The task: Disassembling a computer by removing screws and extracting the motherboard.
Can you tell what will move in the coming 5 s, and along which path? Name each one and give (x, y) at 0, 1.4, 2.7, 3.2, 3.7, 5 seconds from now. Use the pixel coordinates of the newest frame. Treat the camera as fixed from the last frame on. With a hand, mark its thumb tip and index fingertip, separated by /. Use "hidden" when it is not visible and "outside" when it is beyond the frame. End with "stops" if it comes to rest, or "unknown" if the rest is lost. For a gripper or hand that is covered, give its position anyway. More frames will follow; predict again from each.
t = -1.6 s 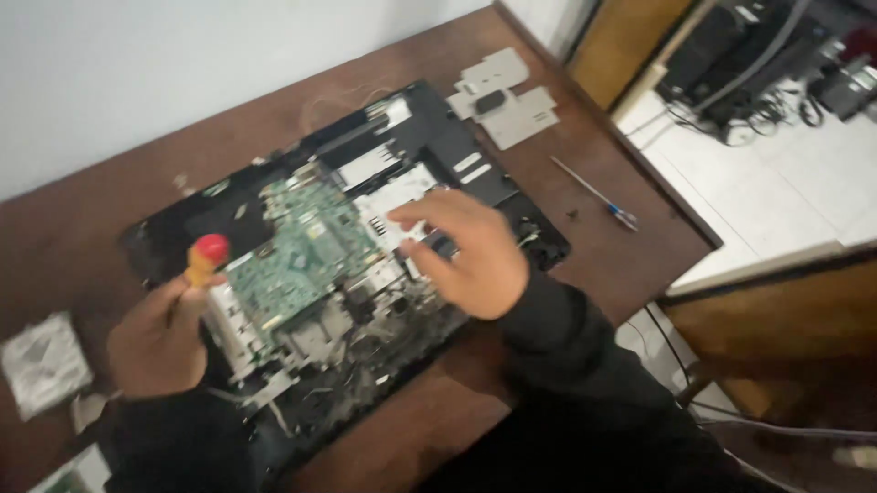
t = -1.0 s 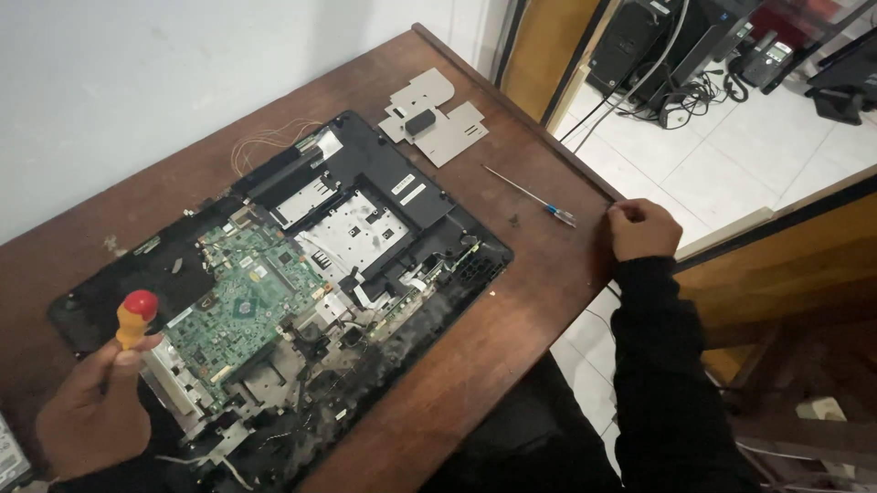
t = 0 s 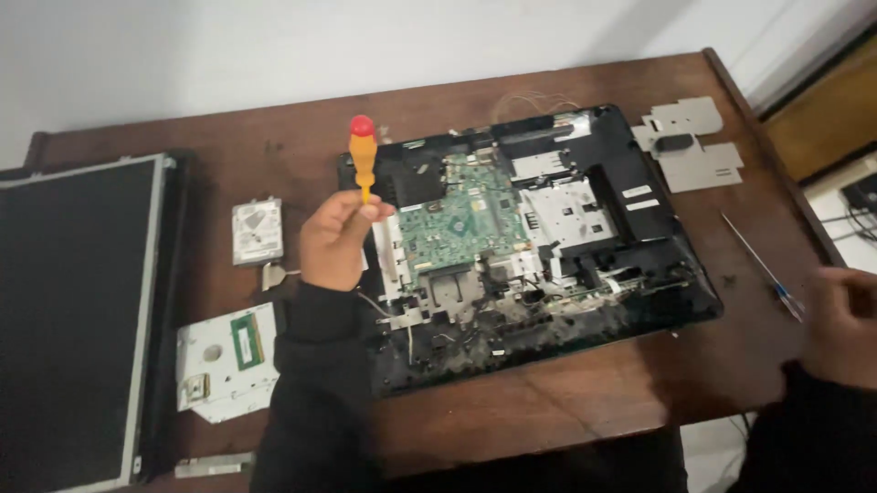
yellow screwdriver with red cap: (363, 157) (421, 239) (488, 212) (477, 212) (445, 193) (428, 179)
small dark screw: hidden hidden (424, 232) (420, 231) (395, 240) (395, 212)
left hand: (373, 205)/(376, 201) (428, 239)/(409, 239) (422, 233)/(405, 239) (421, 232)/(405, 231) (378, 214)/(368, 208) (380, 209)/(382, 195)
right hand: (838, 280)/(832, 287) (417, 259)/(417, 189) (474, 212)/(484, 199) (461, 216)/(471, 202) (432, 197)/(440, 183) (415, 189)/(417, 170)

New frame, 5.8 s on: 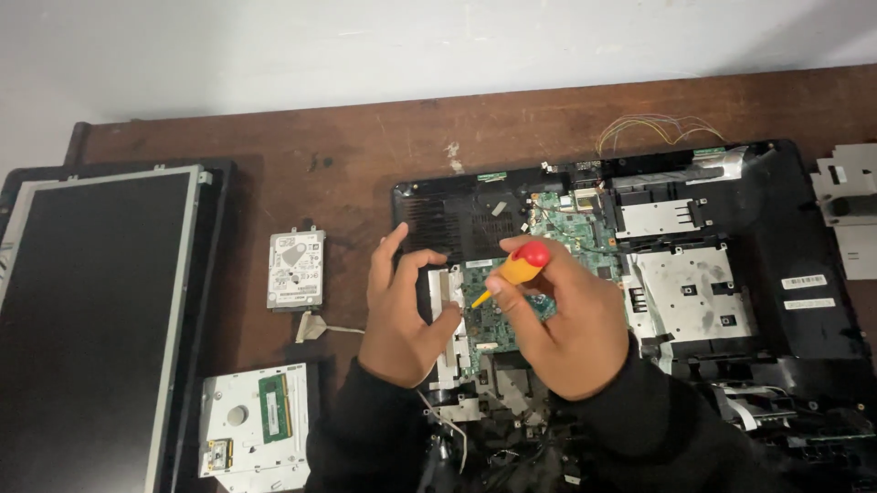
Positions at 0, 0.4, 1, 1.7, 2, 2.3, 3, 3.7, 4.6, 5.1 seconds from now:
yellow screwdriver with red cap: (518, 268) (504, 274) (499, 275) (456, 289) (457, 283) (463, 277) (465, 271) (453, 271) (456, 276) (465, 274)
left hand: (449, 306)/(443, 265) (445, 304)/(440, 266) (444, 304)/(441, 269) (449, 303)/(449, 315) (452, 308)/(451, 311) (454, 303)/(451, 300) (464, 302)/(457, 303) (463, 303)/(453, 306) (459, 305)/(447, 306) (459, 305)/(452, 297)
right hand: (497, 284)/(507, 249) (484, 291)/(494, 256) (477, 292)/(490, 260) (438, 311)/(457, 287) (444, 307)/(455, 308) (437, 307)/(463, 301) (449, 311)/(465, 306) (449, 304)/(453, 303) (435, 311)/(451, 310) (438, 310)/(456, 295)

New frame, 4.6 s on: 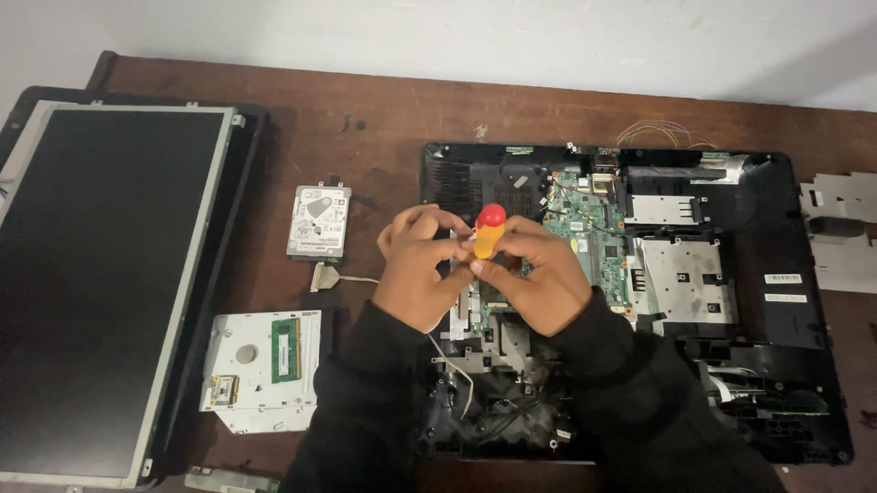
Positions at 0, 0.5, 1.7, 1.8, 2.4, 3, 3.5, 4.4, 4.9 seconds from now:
yellow screwdriver with red cap: (488, 233) (494, 235) (477, 236) (472, 234) (469, 238) (474, 233) (478, 229) outside outside
left hand: (477, 269)/(467, 269) (479, 269)/(472, 262) (467, 264)/(466, 266) (471, 267)/(463, 269) (464, 275)/(457, 266) (469, 271)/(465, 275) (464, 269)/(462, 272) (473, 252)/(492, 246) (480, 262)/(469, 239)
right hand: (465, 264)/(480, 265) (463, 266)/(482, 255) (449, 271)/(479, 256) (462, 264)/(477, 262) (464, 266)/(481, 257) (463, 257)/(468, 215) (444, 251)/(474, 238) outside outside

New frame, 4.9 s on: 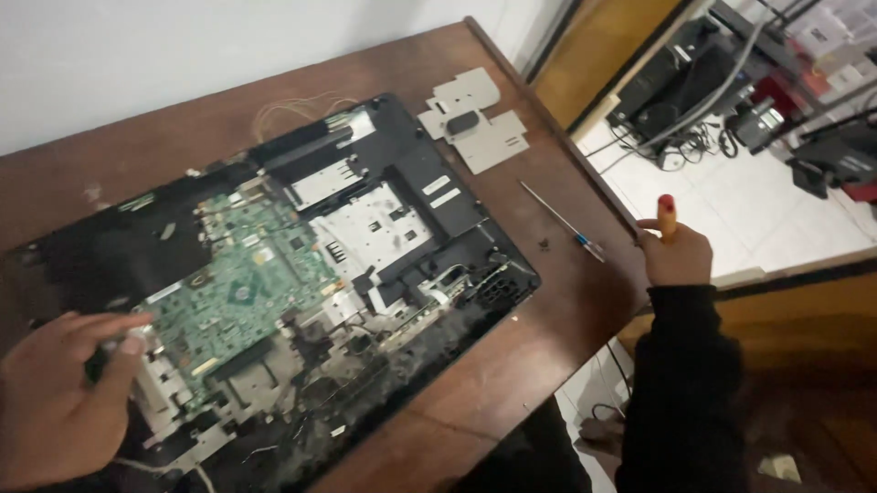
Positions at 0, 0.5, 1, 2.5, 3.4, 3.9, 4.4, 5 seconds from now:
yellow screwdriver with red cap: (667, 219) (668, 229) (659, 225) (233, 319) (281, 271) stops
left hand: (160, 335)/(154, 313) (136, 333)/(150, 316) (150, 333)/(157, 320) (160, 343)/(155, 337) (150, 347)/(128, 333) (162, 347)/(138, 332) (155, 353)/(149, 334) (165, 344)/(152, 321)
right hand: (642, 234)/(637, 228) (641, 245)/(643, 240) (636, 239)/(638, 244) (217, 322)/(211, 351) (268, 281)/(287, 252) (266, 282)/(283, 254) (265, 288)/(267, 267) (271, 283)/(273, 262)

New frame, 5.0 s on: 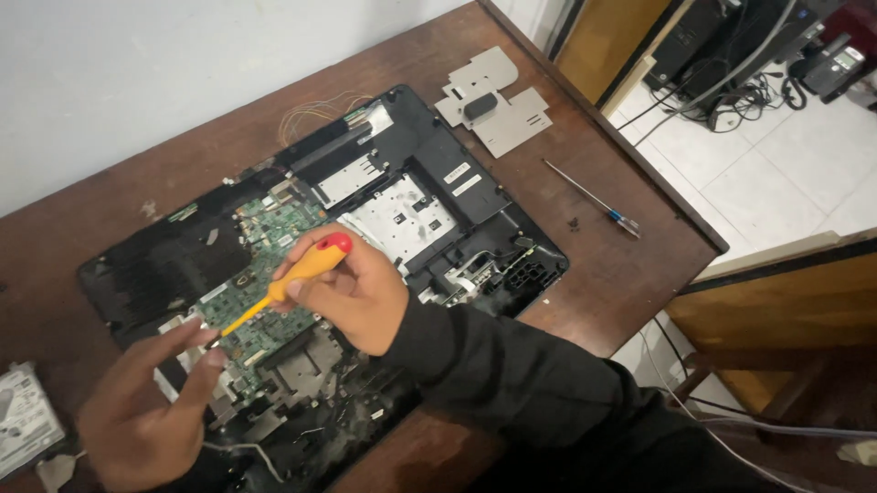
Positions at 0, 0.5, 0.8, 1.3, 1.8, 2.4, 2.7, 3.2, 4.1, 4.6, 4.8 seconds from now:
yellow screwdriver with red cap: (297, 277) (313, 182) (236, 143) (230, 145) (220, 148) (196, 152) (198, 151) (197, 147) (205, 144) (196, 145) (198, 145)
small dark screw: (215, 340) (212, 257) (210, 211) (211, 211) (208, 216) hidden hidden hidden hidden hidden hidden
left hand: (210, 343)/(197, 323) (214, 350)/(186, 302) (211, 346)/(196, 301) (203, 348)/(189, 305) (206, 348)/(198, 305) (217, 233)/(213, 220) (229, 194)/(224, 218) (236, 188)/(240, 207) (224, 195)/(219, 215) (227, 195)/(227, 205) (220, 196)/(231, 196)
right hand: (293, 284)/(294, 264) (297, 199)/(302, 175) (236, 150)/(241, 141) (225, 152)/(228, 140) (210, 159)/(215, 148) (190, 177)/(201, 165) (187, 181)/(204, 162) (181, 178)/(199, 157) (202, 186)/(220, 181) (206, 183)/(231, 183) (204, 189)/(222, 181)

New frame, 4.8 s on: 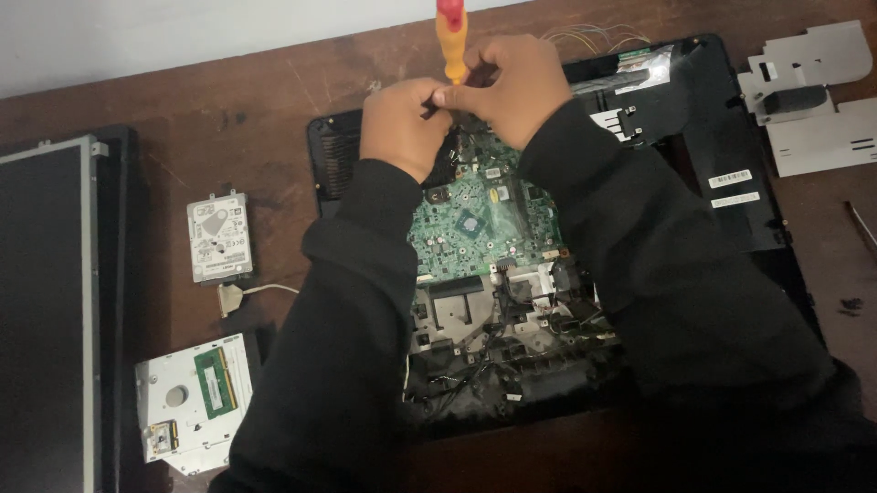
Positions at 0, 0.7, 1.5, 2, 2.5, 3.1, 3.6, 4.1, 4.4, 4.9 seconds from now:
yellow screwdriver with red cap: (452, 38) (455, 35) (452, 36) (455, 33) (453, 40) (458, 22) (452, 46) (473, 41) outside outside
left hand: (443, 104)/(452, 107) (445, 102)/(447, 119) (458, 102)/(466, 99) (451, 98)/(458, 107) (452, 105)/(446, 128) (460, 104)/(460, 104) (459, 110)/(462, 110) (456, 117)/(473, 104) (463, 127)/(477, 125) (463, 129)/(471, 126)
right hand: (437, 91)/(455, 88) (431, 92)/(466, 86) (454, 90)/(458, 92) (445, 90)/(457, 84) (443, 93)/(453, 88) (435, 57)/outside (446, 35)/(441, 20) (448, 29)/outside outside outside

